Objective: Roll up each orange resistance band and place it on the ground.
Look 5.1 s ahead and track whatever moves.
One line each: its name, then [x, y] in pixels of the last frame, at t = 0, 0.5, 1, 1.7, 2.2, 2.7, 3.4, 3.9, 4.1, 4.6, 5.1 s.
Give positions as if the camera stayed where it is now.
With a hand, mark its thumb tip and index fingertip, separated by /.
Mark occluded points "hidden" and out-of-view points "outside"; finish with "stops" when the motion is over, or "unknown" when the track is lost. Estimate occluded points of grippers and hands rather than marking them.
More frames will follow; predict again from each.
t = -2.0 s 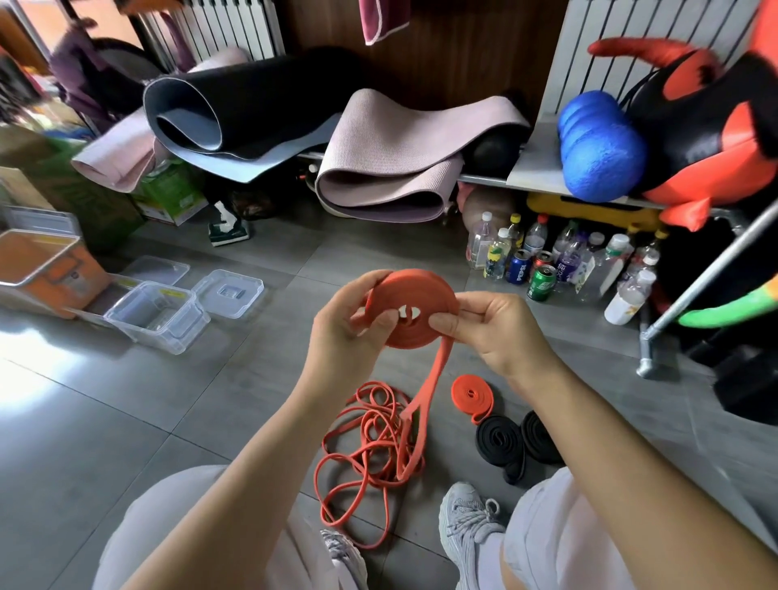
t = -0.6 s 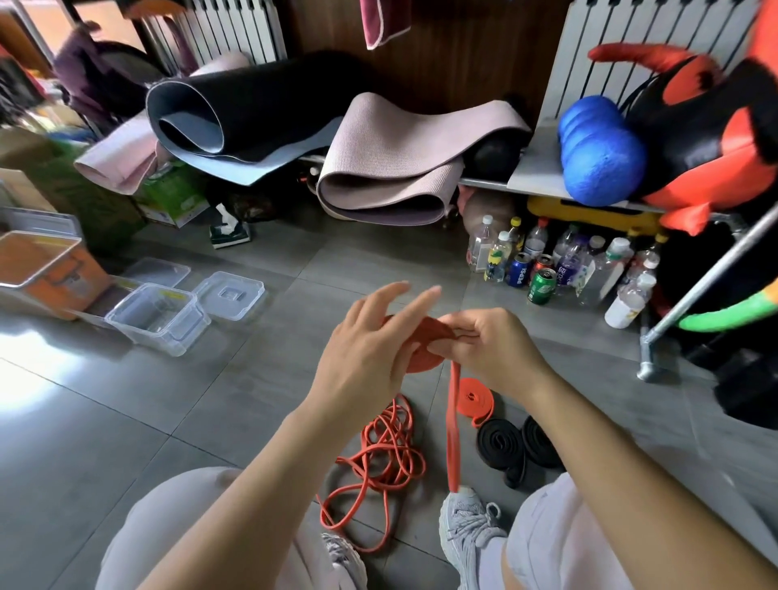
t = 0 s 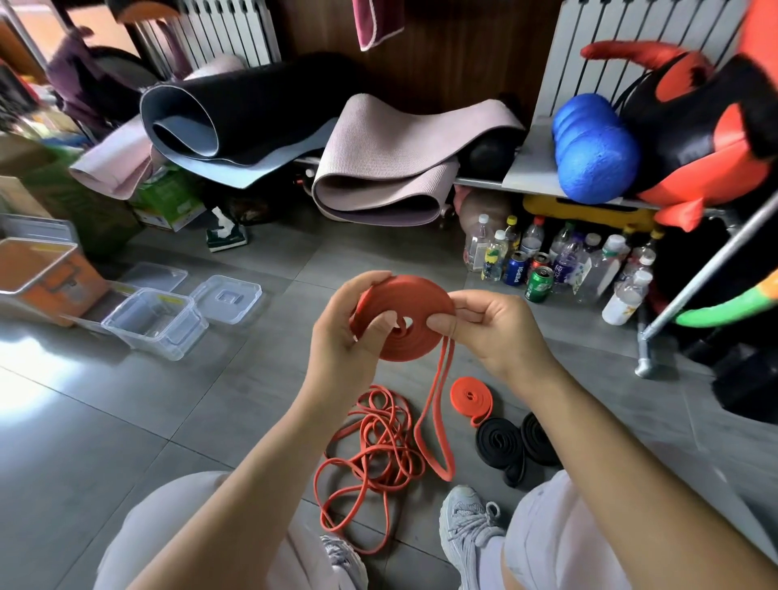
orange resistance band: [406, 319] [415, 349] [403, 320] [401, 327] [417, 352] [407, 334] [400, 325] [421, 351] [415, 327] [423, 359] [428, 345]
left hand: [392, 314]/[391, 274] [391, 329]/[425, 305] [378, 319]/[388, 282] [378, 308]/[391, 280] [400, 333]/[423, 310] [392, 329]/[396, 287] [384, 312]/[391, 276] [398, 334]/[430, 303] [384, 321]/[408, 278] [411, 340]/[434, 303] [418, 336]/[431, 283]
right hand: [426, 325]/[426, 301] [418, 342]/[413, 320] [426, 322]/[424, 302] [423, 326]/[427, 303] [419, 339]/[416, 320] [423, 336]/[420, 316] [428, 325]/[428, 302] [426, 336]/[419, 312] [432, 330]/[431, 305] [426, 346]/[416, 324] [439, 330]/[439, 313]

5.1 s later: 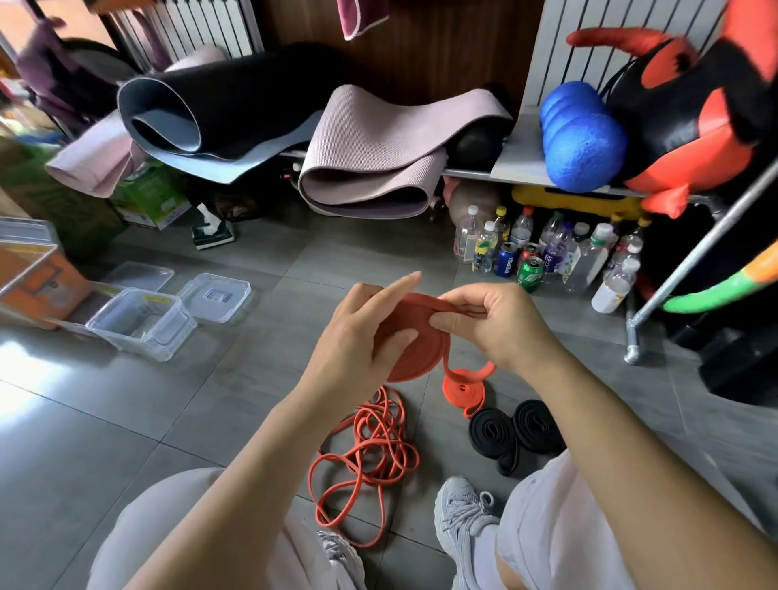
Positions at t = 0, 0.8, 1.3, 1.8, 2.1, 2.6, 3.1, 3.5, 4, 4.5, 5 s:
orange resistance band: [416, 338] [480, 349] [522, 363] [494, 339] [489, 341] [486, 339] [484, 336] [488, 336] [469, 333] [450, 400] [488, 363]
left hand: [406, 329]/[417, 274] [457, 301]/[475, 297] [496, 336]/[533, 294] [467, 314]/[492, 273] [465, 315]/[489, 275] [465, 313]/[491, 276] [464, 313]/[488, 275] [470, 310]/[490, 275] [434, 312]/[426, 307] [434, 392]/[437, 386] [472, 367]/[471, 359]
right hand: [427, 322]/[426, 305] [492, 325]/[491, 308] [514, 332]/[514, 305] [528, 315]/[519, 296] [516, 326]/[512, 309] [510, 331]/[514, 321] [511, 329]/[513, 313] [511, 339]/[514, 310] [496, 349]/[494, 340] [463, 428]/[466, 425] [500, 378]/[507, 371]

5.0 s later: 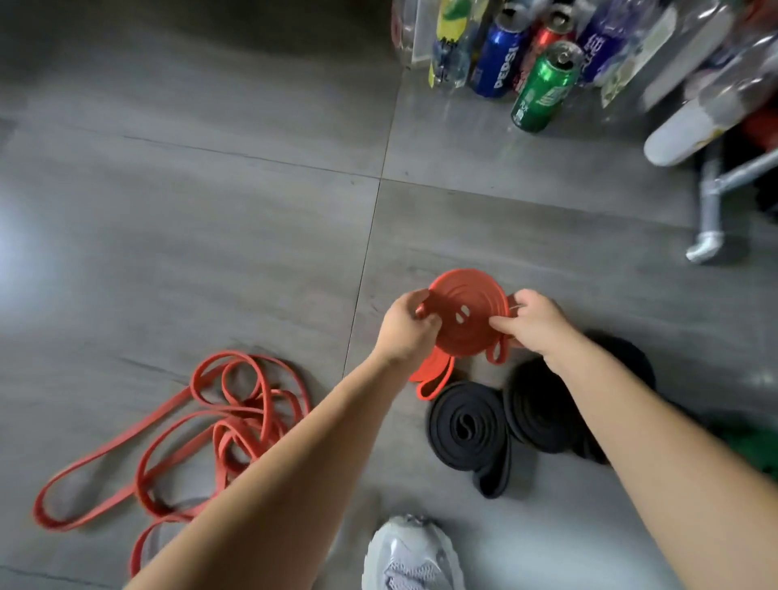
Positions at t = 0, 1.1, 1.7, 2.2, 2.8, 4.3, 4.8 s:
orange resistance band: [466, 313] [484, 319] stops
orange resistance band: [231, 426] [231, 426] [258, 469] [243, 527] hidden hidden hidden
left hand: [433, 320]/[430, 295] [444, 331]/[451, 299] [303, 427]/[293, 383] [259, 497]/[256, 479] unknown
right hand: [484, 324]/[499, 312] [512, 328]/[525, 345] [417, 383]/[421, 372] [388, 488]/[391, 489] unknown

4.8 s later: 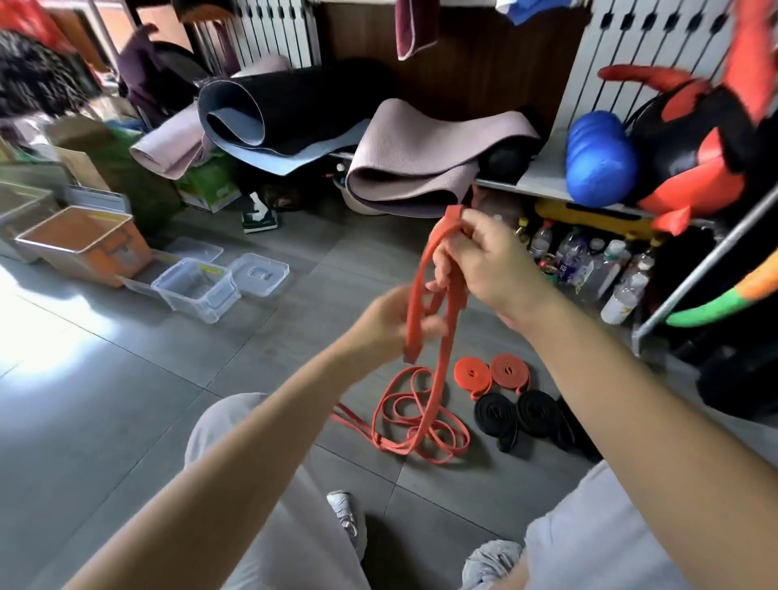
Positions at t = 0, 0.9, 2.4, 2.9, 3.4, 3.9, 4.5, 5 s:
orange resistance band: [445, 280] [467, 300] [454, 429] [464, 440] [469, 424] [467, 422] [476, 436] [475, 438]
left hand: [452, 321]/[443, 297] [465, 193]/[473, 227] [460, 437]/[457, 420] [436, 430]/[461, 424] [462, 432]/[466, 422] [454, 423]/[459, 413] [474, 443]/[464, 434] [468, 446]/[457, 437]
right hand: [440, 232]/[433, 241] [465, 303]/[475, 311] [446, 461]/[442, 428] [455, 471]/[452, 448] [473, 436]/[456, 414] [468, 435]/[463, 422] [472, 440]/[463, 429] [469, 443]/[459, 429]

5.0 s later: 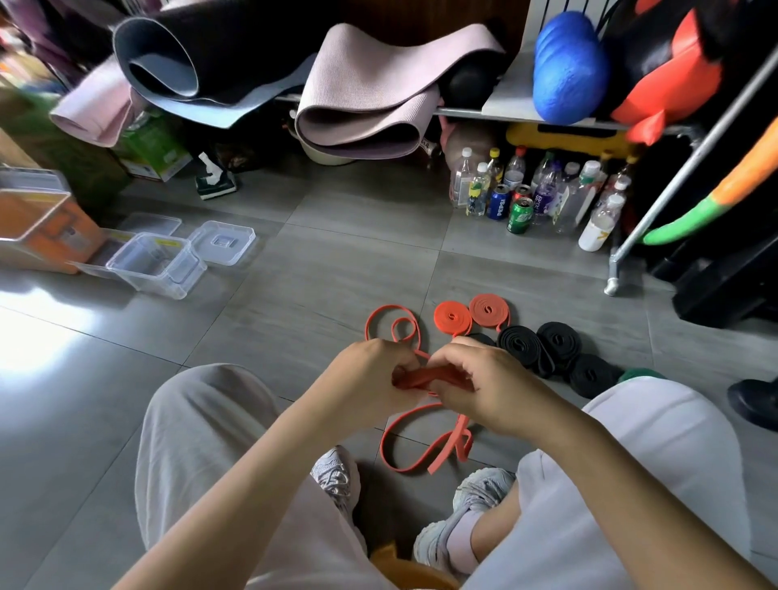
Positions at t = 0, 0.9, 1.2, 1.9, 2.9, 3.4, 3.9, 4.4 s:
orange resistance band: [430, 378] [428, 360] [431, 358] [427, 351] [433, 340] [437, 358] [439, 329] [435, 333]
left hand: [428, 387]/[417, 380] [420, 367]/[427, 355] [422, 374]/[429, 354] [430, 364]/[434, 344] [419, 343]/[429, 333] [434, 364]/[439, 349] [434, 345]/[440, 331] [422, 337]/[436, 326]
right hand: [429, 383]/[420, 372] [427, 379]/[424, 358] [426, 375]/[424, 356] [426, 365]/[424, 346] [439, 363]/[431, 347] [432, 365]/[437, 363] [441, 344]/[441, 326] [443, 358]/[444, 339]

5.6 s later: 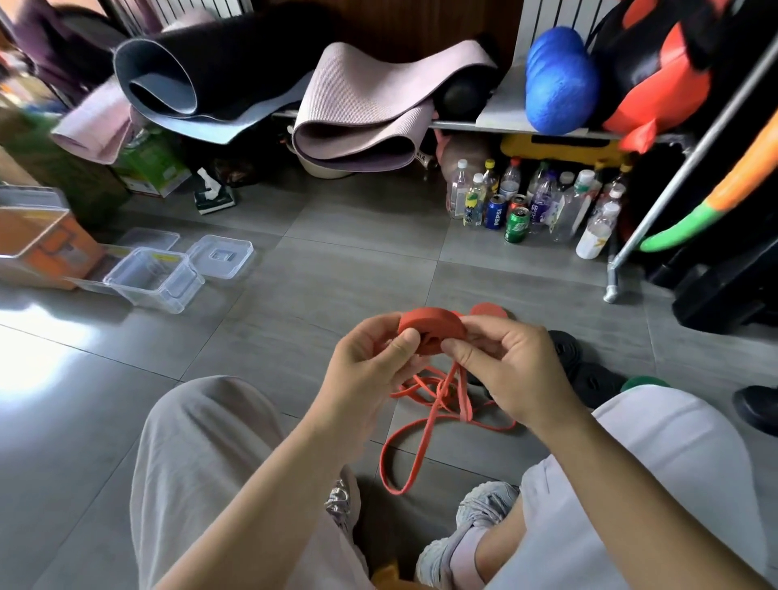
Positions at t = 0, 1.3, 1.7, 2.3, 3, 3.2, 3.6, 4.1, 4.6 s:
orange resistance band: [432, 330] [421, 315] [431, 290] [424, 277] [412, 302] [406, 264] [409, 246] [415, 263] [419, 263]
left hand: [424, 332]/[423, 318] [422, 322]/[435, 301] [433, 296]/[418, 273] [420, 271]/[426, 249] [403, 294]/[421, 278] [390, 268]/[392, 240] [392, 259]/[399, 239] [405, 249]/[417, 239] [411, 259]/[420, 239]
right hand: [439, 345]/[435, 326] [432, 340]/[426, 325] [442, 311]/[444, 284] [434, 301]/[434, 271] [418, 314]/[409, 297] [433, 298]/[428, 267] [442, 268]/[442, 241] [423, 267]/[422, 243] [424, 271]/[416, 251]

